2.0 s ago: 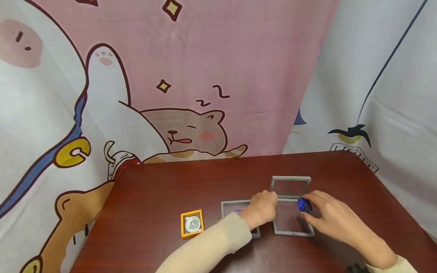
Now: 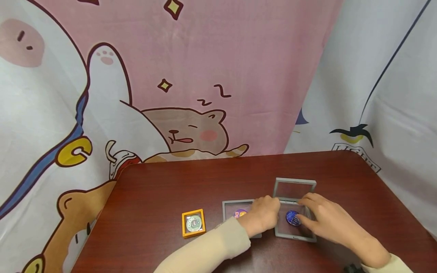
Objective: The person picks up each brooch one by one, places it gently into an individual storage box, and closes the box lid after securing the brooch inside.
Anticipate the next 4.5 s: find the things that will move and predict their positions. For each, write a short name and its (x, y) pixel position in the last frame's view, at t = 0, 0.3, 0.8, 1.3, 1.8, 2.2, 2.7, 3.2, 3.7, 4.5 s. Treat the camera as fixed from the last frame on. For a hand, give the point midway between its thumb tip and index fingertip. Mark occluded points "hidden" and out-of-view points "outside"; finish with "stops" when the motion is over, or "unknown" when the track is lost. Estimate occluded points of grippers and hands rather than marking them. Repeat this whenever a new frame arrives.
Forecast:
left hand: (280, 214) (280, 215) (280, 216) (280, 216) (278, 219) (278, 222) (276, 226) (275, 232) (280, 238) unknown
right hand: (302, 211) (309, 195) (314, 187) (316, 189) (320, 196) (320, 199) (319, 212) (320, 220) (319, 226) unknown

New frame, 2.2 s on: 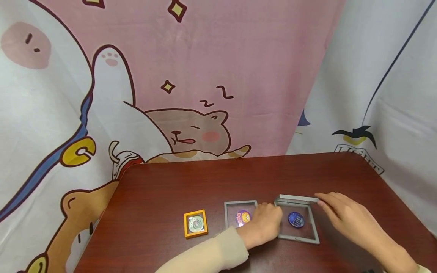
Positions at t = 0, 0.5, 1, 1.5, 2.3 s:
left hand: (280, 223) (278, 227) (278, 233) (282, 239) unknown
right hand: (322, 201) (322, 213) (322, 221) (322, 228) unknown

